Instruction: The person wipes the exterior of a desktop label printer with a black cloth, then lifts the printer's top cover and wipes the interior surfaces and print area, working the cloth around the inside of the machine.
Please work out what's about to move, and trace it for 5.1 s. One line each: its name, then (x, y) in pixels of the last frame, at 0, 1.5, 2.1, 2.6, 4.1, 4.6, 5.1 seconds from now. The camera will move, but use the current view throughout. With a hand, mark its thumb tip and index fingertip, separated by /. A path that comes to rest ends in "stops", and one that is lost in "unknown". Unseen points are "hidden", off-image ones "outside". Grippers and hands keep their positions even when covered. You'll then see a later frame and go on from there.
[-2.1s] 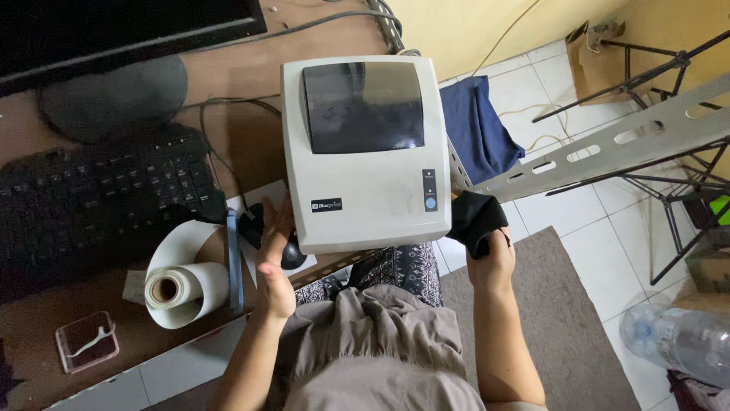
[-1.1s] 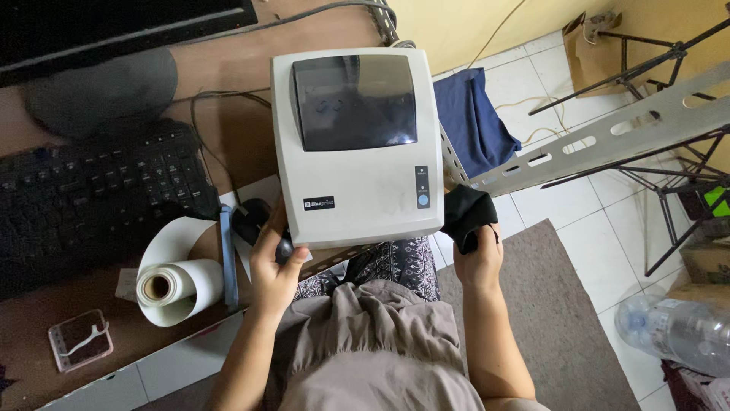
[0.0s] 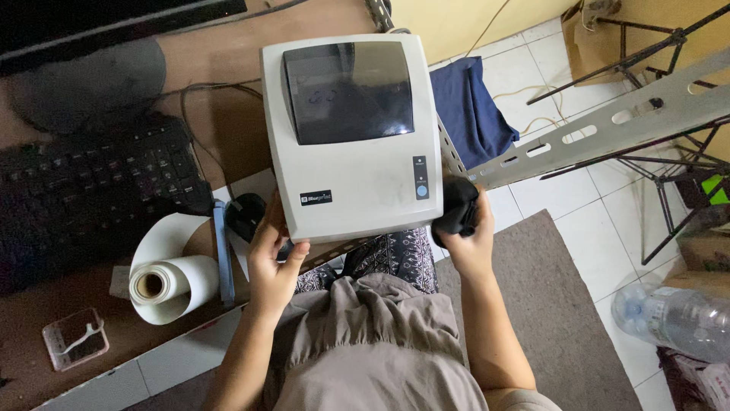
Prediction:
black cloth: (456, 208) (409, 168) (366, 201) (408, 144) (386, 129) (335, 116) (391, 184)
left hand: (310, 239)/(296, 213) (354, 222)/(341, 175) (361, 232)/(376, 196) (411, 186)/(429, 140) (396, 186)/(432, 146) (371, 169)/(391, 112) (376, 224)/(379, 198)
right hand: (439, 220)/(453, 185) (405, 199)/(420, 141) (418, 200)/(417, 179) (432, 190)/(447, 155) (429, 187)/(450, 147) (420, 188)/(434, 153) (382, 228)/(397, 166)

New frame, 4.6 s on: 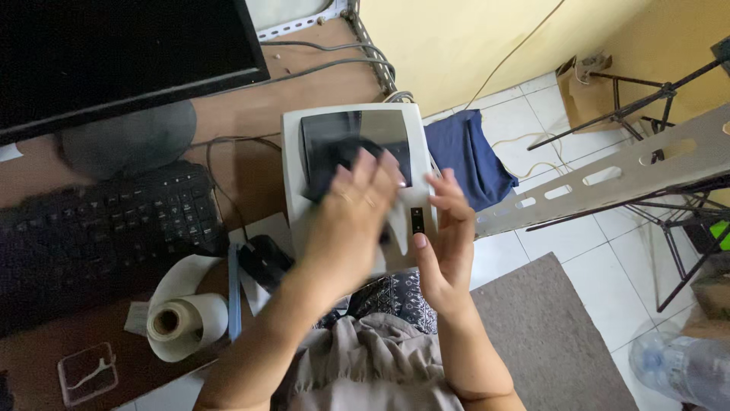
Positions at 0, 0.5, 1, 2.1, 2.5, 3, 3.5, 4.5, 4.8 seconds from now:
black cloth: (342, 166) (392, 228) (389, 117) (363, 246) (373, 208) (386, 212) (369, 171) (380, 197) (375, 195)
left hand: (374, 212)/(392, 163) (377, 263)/(380, 240) (392, 254)/(381, 210) (324, 268)/(312, 233) (347, 258)/(323, 215) (352, 251)/(332, 209) (339, 241)/(328, 196) (350, 247)/(323, 200) (352, 248)/(323, 202)
right hand: (417, 231)/(430, 201) (383, 268)/(397, 211) (409, 121)/(409, 88) (377, 298)/(360, 252) (358, 250)/(357, 204) (375, 245)/(374, 205) (370, 207)/(354, 153) (381, 205)/(368, 163) (370, 209)/(353, 171)

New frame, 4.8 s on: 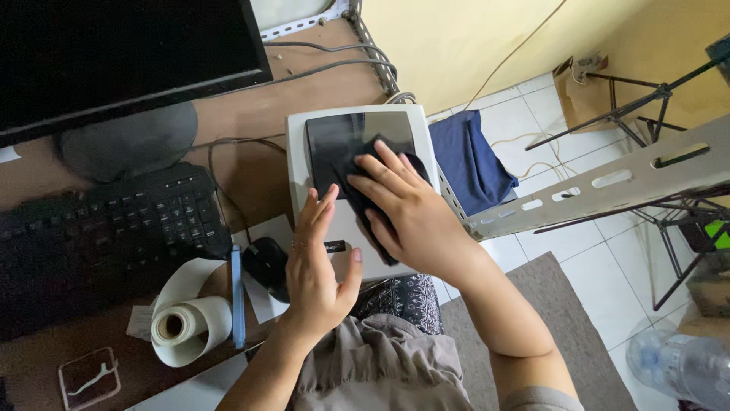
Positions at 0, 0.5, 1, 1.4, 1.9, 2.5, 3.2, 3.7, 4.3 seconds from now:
black cloth: (379, 194) (378, 174) (379, 163) (363, 231) (459, 268) (376, 307) (353, 263) (347, 257) (323, 254)
left hand: (357, 247)/(328, 202) (356, 250)/(329, 202) (355, 250)/(324, 204) (303, 295)/(278, 214) (349, 269)/(335, 231) (373, 313)/(367, 271) (325, 303)/(334, 300) (322, 268)/(306, 276) (322, 261)/(307, 244)
right hand: (374, 208)/(357, 170) (377, 179)/(368, 153) (379, 174)/(368, 133) (345, 279)/(312, 244) (491, 260)/(476, 238) (393, 285)/(406, 278) (400, 306)/(395, 295) (366, 240)/(373, 220) (399, 252)/(416, 220)

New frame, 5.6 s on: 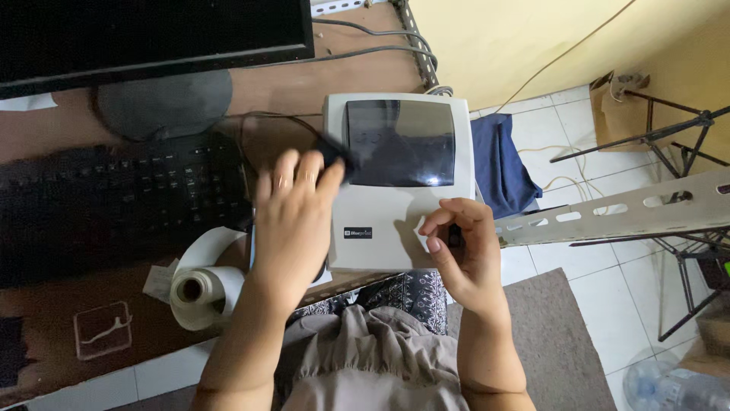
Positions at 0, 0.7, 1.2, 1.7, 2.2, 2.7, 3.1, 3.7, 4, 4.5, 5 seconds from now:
black cloth: (333, 156) (333, 111) (335, 123) (367, 163) (341, 123) (395, 183) (392, 226) (396, 177) (411, 137) (460, 136) (406, 178)
left hand: (334, 194)/(340, 169) (329, 126)/(336, 107) (329, 146)/(338, 123) (350, 193)/(378, 177) (356, 165)/(343, 121) (412, 223)/(441, 182) (383, 255)/(384, 253) (385, 235)/(367, 190) (386, 240)/(368, 191) (378, 235)/(352, 187) (324, 250)/(311, 174)
right hand: (430, 237)/(446, 202) (431, 237)/(446, 204) (432, 236)/(449, 203) (435, 236)/(450, 205) (435, 236)/(448, 205) (456, 230)/(467, 212) (398, 279)/(394, 244) (383, 243)/(381, 177) (403, 207)/(401, 152) (435, 174)/(463, 127) (366, 264)/(385, 195)

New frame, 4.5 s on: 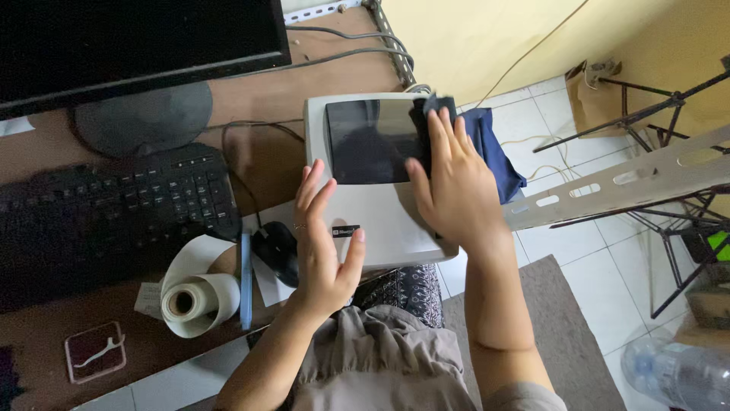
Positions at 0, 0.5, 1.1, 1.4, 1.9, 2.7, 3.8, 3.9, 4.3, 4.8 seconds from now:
black cloth: (433, 123) (383, 169) (462, 221) (417, 213) (408, 260) (444, 239) hidden hidden (433, 93) (456, 177)
left hand: (360, 227)/(329, 182) (305, 245)/(288, 172) (329, 248)/(300, 187) (325, 247)/(302, 189) (333, 251)/(321, 190) (359, 246)/(346, 208) (394, 261)/(385, 209) (393, 262)/(385, 209) (397, 265)/(387, 213) (396, 269)/(382, 208)
right hand: (412, 163)/(436, 115) (352, 258)/(364, 188) (476, 248)/(458, 220) (417, 250)/(410, 225) (367, 283)/(388, 266) (404, 287)/(436, 241) (464, 152)/(439, 125) (462, 164)/(440, 136) (448, 128)/(435, 91) (453, 195)/(448, 155)

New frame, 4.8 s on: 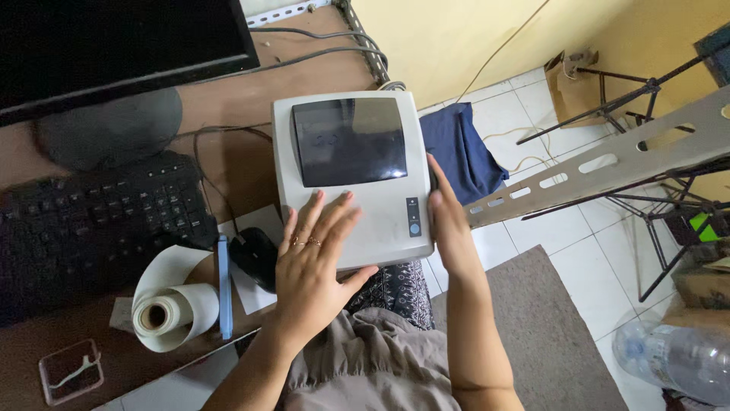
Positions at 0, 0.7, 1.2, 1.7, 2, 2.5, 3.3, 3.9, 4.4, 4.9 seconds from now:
black cloth: (432, 177) (265, 231) (308, 226) (301, 98) (356, 93) (318, 122) (427, 164) (289, 140) (298, 173) (298, 110)
left hand: (375, 271)/(357, 212) (266, 238)/(202, 214) (305, 258)/(304, 223) (298, 127)/(298, 91) (342, 120)/(355, 105) (305, 158)/(316, 126) (424, 209)/(420, 202) (299, 176)/(293, 130) (294, 210)/(300, 150) (295, 140)/(280, 72)
right hand: (429, 194)/(424, 155) (358, 235)/(349, 210) (400, 221)/(387, 204) (411, 215)/(402, 203) (420, 206)/(414, 193) (434, 202)/(438, 192) (468, 202)/(494, 176) stops

